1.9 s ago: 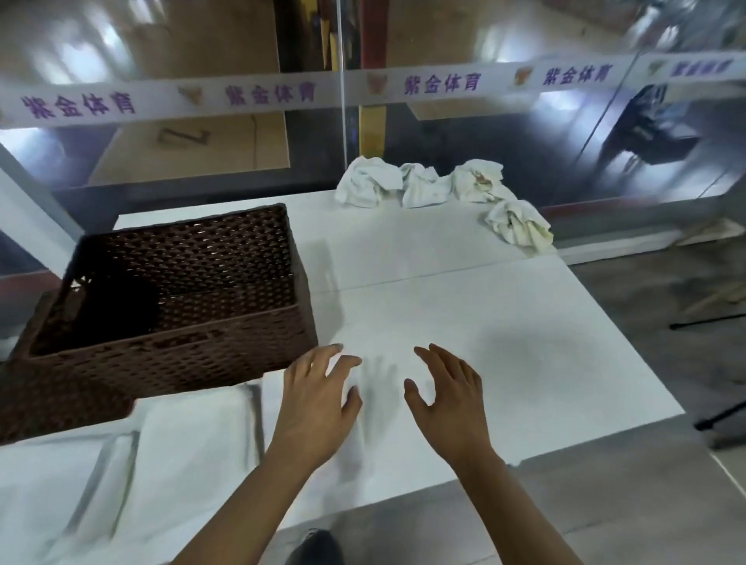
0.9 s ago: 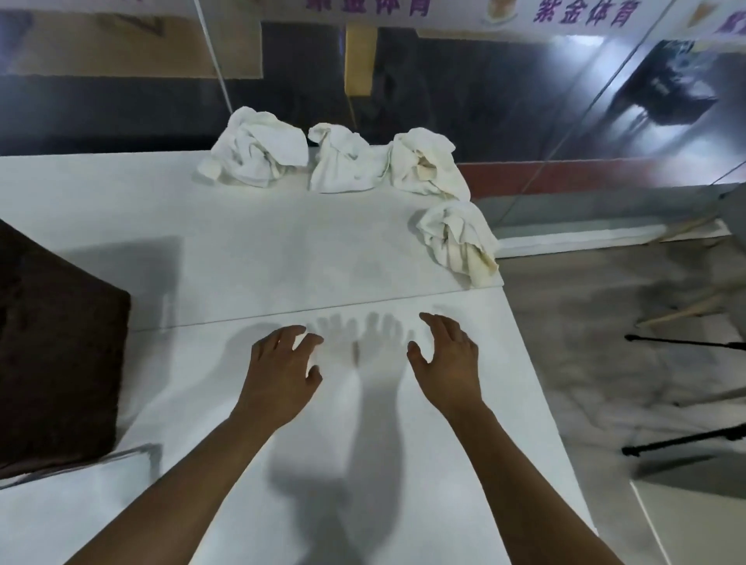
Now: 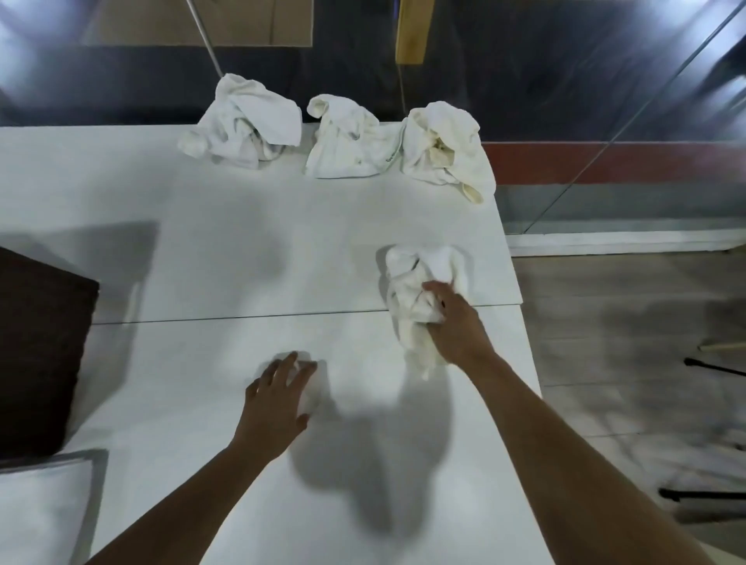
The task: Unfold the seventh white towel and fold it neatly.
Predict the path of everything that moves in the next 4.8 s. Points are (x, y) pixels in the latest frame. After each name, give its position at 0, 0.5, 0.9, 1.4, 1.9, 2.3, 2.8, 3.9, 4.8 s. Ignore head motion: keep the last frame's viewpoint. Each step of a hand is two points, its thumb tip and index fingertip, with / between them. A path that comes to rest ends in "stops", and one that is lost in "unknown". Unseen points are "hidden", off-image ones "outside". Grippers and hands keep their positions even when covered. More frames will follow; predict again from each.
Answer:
white towel with yellowed half: (420, 294) (347, 431) (253, 552) outside hidden outside outside outside outside
left hand: (306, 437)/(312, 371) (309, 473)/(320, 415) (235, 466)/(241, 470) outside unknown
right hand: (430, 320)/(423, 288) (365, 450)/(350, 418) (280, 503)/(256, 500) (212, 519)/(232, 532) (179, 386)/(242, 453) unknown

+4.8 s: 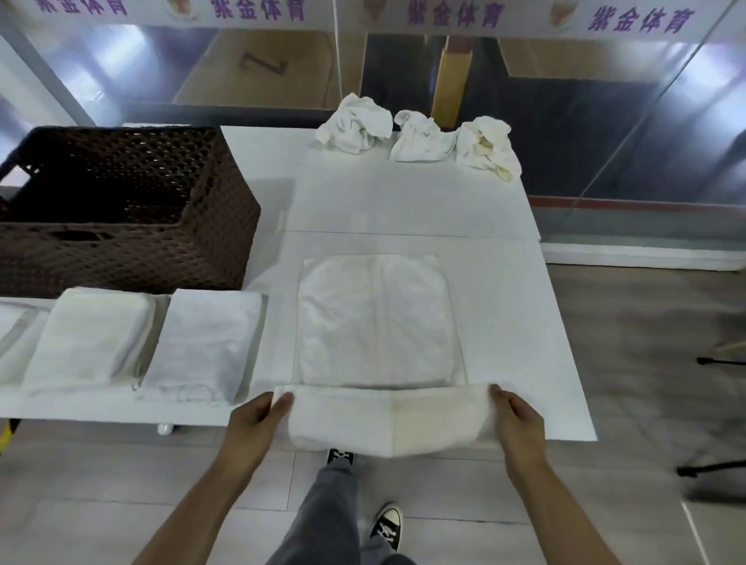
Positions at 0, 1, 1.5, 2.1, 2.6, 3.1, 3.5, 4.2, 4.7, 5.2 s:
white towel with yellowed half: (382, 363) (375, 307) (375, 313) (376, 325) (379, 350) (375, 331) (376, 328) (372, 323) (372, 324) (389, 315)
left hand: (289, 394)/(278, 423) (306, 254)/(300, 262) (311, 274)/(301, 263) (308, 362)/(295, 361) (289, 395)/(282, 387) (280, 341)/(289, 340) (314, 309)/(311, 312) (301, 320)/(290, 310) (317, 328)/(308, 331) (362, 311)/(355, 301)
right hand: (494, 388)/(483, 400) (445, 257)/(444, 255) (446, 276)/(450, 272) (450, 366)/(451, 367) (469, 393)/(479, 378) (479, 332)/(470, 331) (454, 312)/(450, 314) (422, 325)/(428, 305) (367, 347)/(371, 329) (435, 345)/(430, 343)

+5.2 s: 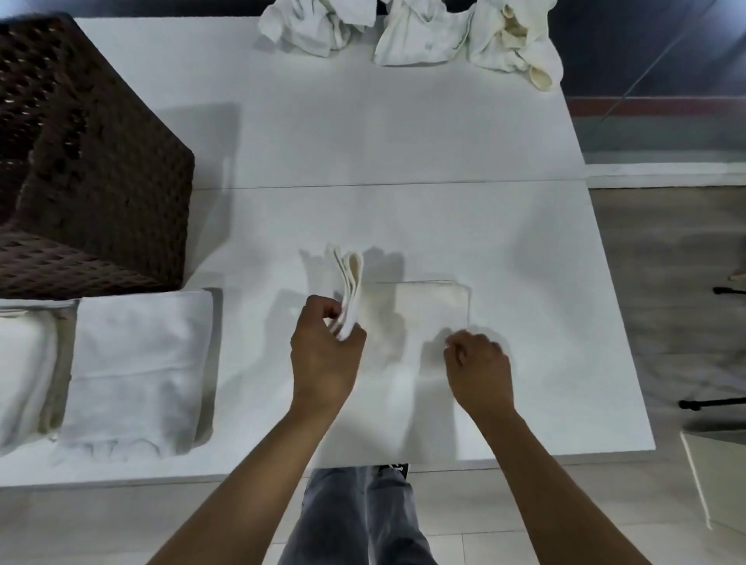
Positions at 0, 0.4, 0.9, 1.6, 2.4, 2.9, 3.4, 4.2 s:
white towel with yellowed half: (390, 317) (395, 319) (395, 330) (332, 381) (69, 457) outside outside outside
left hand: (353, 327)/(342, 316) (452, 344)/(441, 334) (356, 350)/(331, 342) (286, 441)/(284, 416) outside outside outside outside
right hand: (455, 348)/(448, 346) (483, 336)/(451, 342) (430, 355)/(446, 349) (355, 412)/(341, 315) outside outside outside outside

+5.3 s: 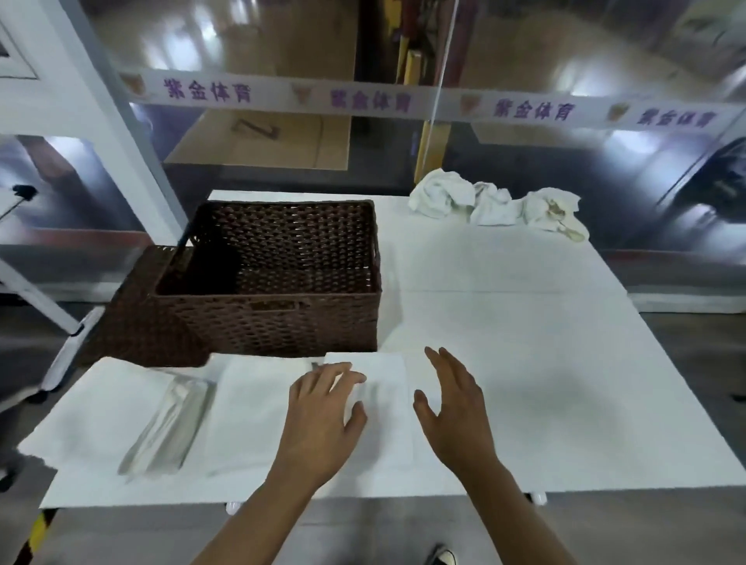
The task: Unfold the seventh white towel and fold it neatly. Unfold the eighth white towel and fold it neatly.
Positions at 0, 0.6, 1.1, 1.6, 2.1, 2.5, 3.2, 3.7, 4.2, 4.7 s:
white towel with blue tag: (442, 193) (442, 193) (442, 193) (442, 193) (442, 193) (429, 205) (458, 242) (481, 247) (524, 268) (618, 315)
left hand: (355, 405)/(361, 383) (478, 361)/(477, 347) (471, 287)/(466, 284) (443, 279)/(435, 267) (452, 274)/(430, 256) (452, 274)/(432, 256) (479, 295)/(460, 270) (484, 282)/(495, 278) (555, 278)/(556, 270) (640, 199)/(636, 204)
right hand: (419, 394)/(431, 351) (529, 357)/(535, 323) (513, 291)/(515, 268) (479, 265)/(477, 247) (451, 191)/(459, 161) (451, 199)/(446, 195) (486, 277)/(480, 271) (524, 277)/(523, 266) (585, 267)/(579, 259) (628, 232)/(626, 219)

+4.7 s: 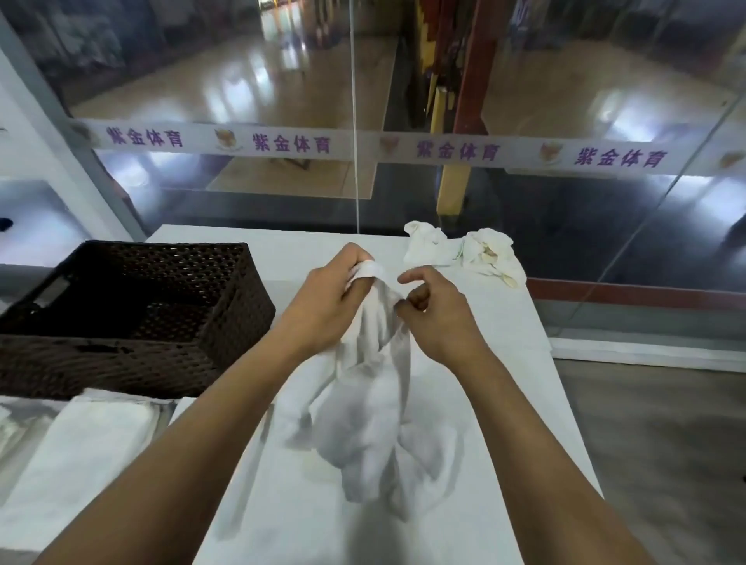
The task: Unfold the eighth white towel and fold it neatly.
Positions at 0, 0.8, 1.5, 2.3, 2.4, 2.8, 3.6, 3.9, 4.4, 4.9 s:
white towel with blue tag: (371, 396) (340, 291) (373, 219) (371, 370) (367, 396) (360, 415) (388, 376) (385, 386) (389, 390) (394, 410)
left hand: (370, 270)/(372, 274) (281, 199)/(297, 213) (266, 143)/(269, 137) (267, 394)/(282, 379) (260, 421)/(276, 407) (265, 419)/(264, 423) (321, 316)/(319, 320) (324, 336)/(319, 325) (335, 446)/(345, 405) (349, 449)/(357, 423)
right hand: (401, 300)/(402, 286) (456, 243)/(448, 244) (516, 119)/(513, 123) (506, 411)/(495, 412) (497, 439)/(485, 440) (495, 468)/(489, 481) (480, 340)/(476, 347) (466, 349)/(477, 342) (437, 398)/(448, 371) (433, 455)/(460, 428)

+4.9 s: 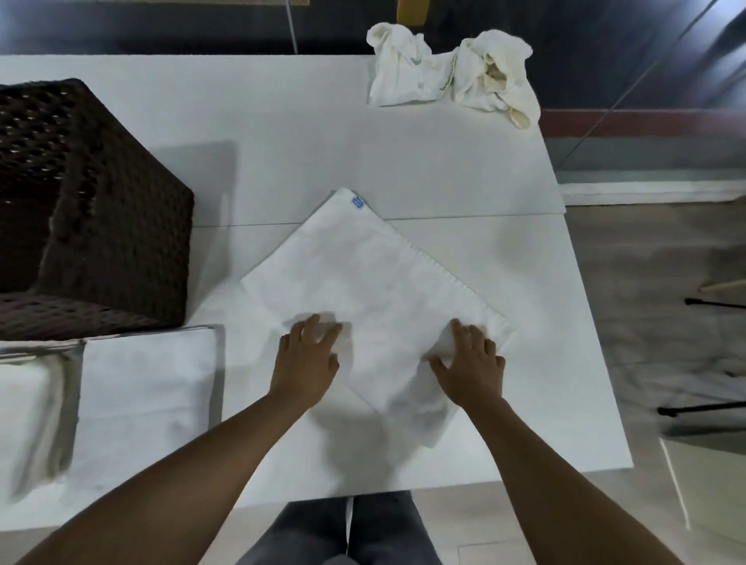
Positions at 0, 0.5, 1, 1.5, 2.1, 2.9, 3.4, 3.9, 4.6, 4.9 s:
white towel with blue tag: (379, 312) (378, 336) (384, 342) (391, 379) (408, 415) (394, 336) (383, 332) (387, 335) (389, 343) (408, 331)
left hand: (330, 366)/(336, 333) (330, 418)/(339, 383) (314, 439)/(314, 400) (313, 471)/(327, 460) (323, 509)/(329, 487) (318, 286)/(317, 307) (321, 293)/(311, 299) (328, 342)/(321, 353) (355, 370)/(362, 374) (395, 343)/(389, 344)
right hand: (429, 358)/(459, 323) (424, 416)/(443, 394) (456, 432)/(470, 426) (461, 460)/(484, 438) (527, 474)/(507, 459) (480, 299)/(478, 315) (440, 322)/(444, 299) (412, 370)/(406, 333) (409, 404)/(409, 379) (434, 374)/(426, 371)

